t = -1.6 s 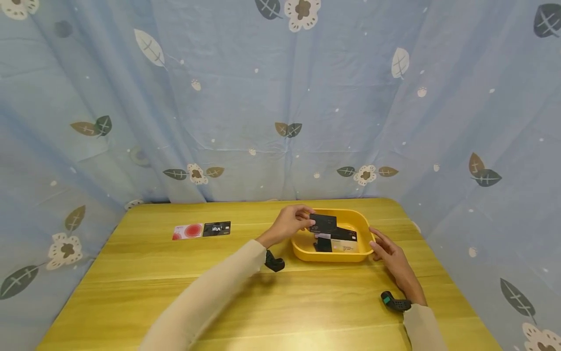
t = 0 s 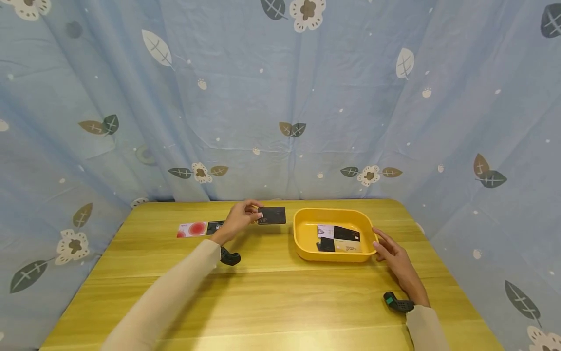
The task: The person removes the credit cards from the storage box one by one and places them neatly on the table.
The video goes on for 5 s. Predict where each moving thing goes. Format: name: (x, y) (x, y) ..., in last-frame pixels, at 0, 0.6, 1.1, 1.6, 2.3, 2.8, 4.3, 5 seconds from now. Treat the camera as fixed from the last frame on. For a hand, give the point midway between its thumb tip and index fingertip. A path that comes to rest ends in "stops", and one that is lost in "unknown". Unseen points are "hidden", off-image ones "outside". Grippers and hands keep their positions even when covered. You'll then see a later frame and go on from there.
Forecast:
plain black credit card: (273, 215) (256, 225) stops
left hand: (260, 211) (246, 219) (241, 221) (240, 221) (242, 222) (249, 215) (320, 220) (340, 235)

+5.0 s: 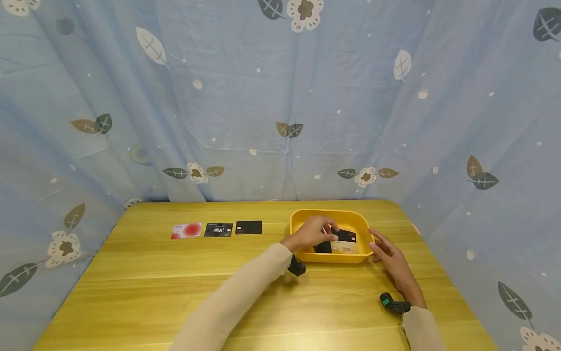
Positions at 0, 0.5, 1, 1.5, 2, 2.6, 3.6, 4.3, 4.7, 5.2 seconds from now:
gold credit card: (345, 247) (345, 247) (345, 247) (344, 248) (346, 246) (347, 244) (345, 239) (340, 235) (332, 234) (320, 233)
left hand: (337, 236) (334, 240) (334, 248) (334, 251) (337, 245) (339, 238) (336, 232) (330, 227) (323, 227) (309, 225)

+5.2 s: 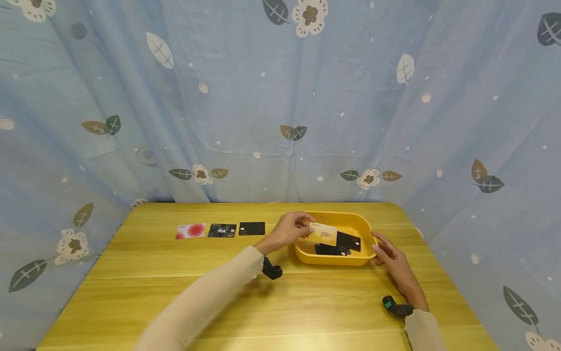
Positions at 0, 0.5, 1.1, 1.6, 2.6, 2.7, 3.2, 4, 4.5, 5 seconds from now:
gold credit card: (323, 234) (312, 237) (296, 238) (277, 239) (241, 244) (238, 245) (221, 250) (197, 253) (188, 250) (187, 249)
left hand: (312, 226) (301, 229) (284, 230) (265, 231) (230, 236) (226, 237) (210, 242) (185, 246) (176, 245) (173, 246)

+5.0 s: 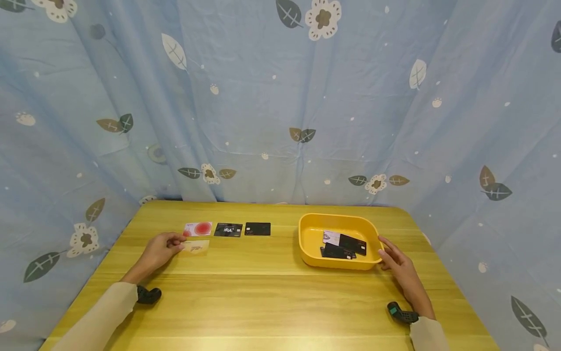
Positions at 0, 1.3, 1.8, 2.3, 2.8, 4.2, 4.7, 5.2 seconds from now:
left hand: (181, 243) (228, 217) (257, 215) (278, 213) (304, 217) (343, 233) stops

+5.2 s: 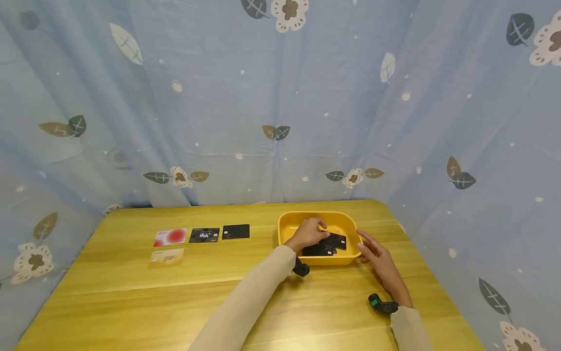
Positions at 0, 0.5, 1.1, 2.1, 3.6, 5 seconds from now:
black credit card with silver chip: (334, 241) (332, 239) (334, 241) (334, 234) (320, 233) (288, 232)
left hand: (326, 232) (323, 236) (324, 236) (324, 227) (308, 225) (276, 225)

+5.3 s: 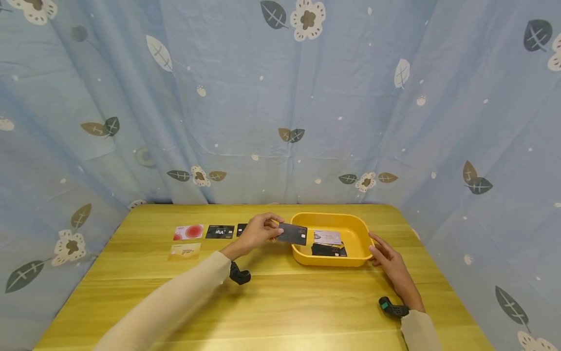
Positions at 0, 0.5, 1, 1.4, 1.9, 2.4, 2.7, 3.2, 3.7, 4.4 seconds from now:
black credit card with silver chip: (293, 234) (272, 238) (251, 237) (237, 239) (225, 244) (218, 248) stops
left hand: (280, 227) (259, 231) (239, 231) (225, 235) (212, 239) (204, 242) (205, 243) (205, 243) (206, 243) (228, 228)

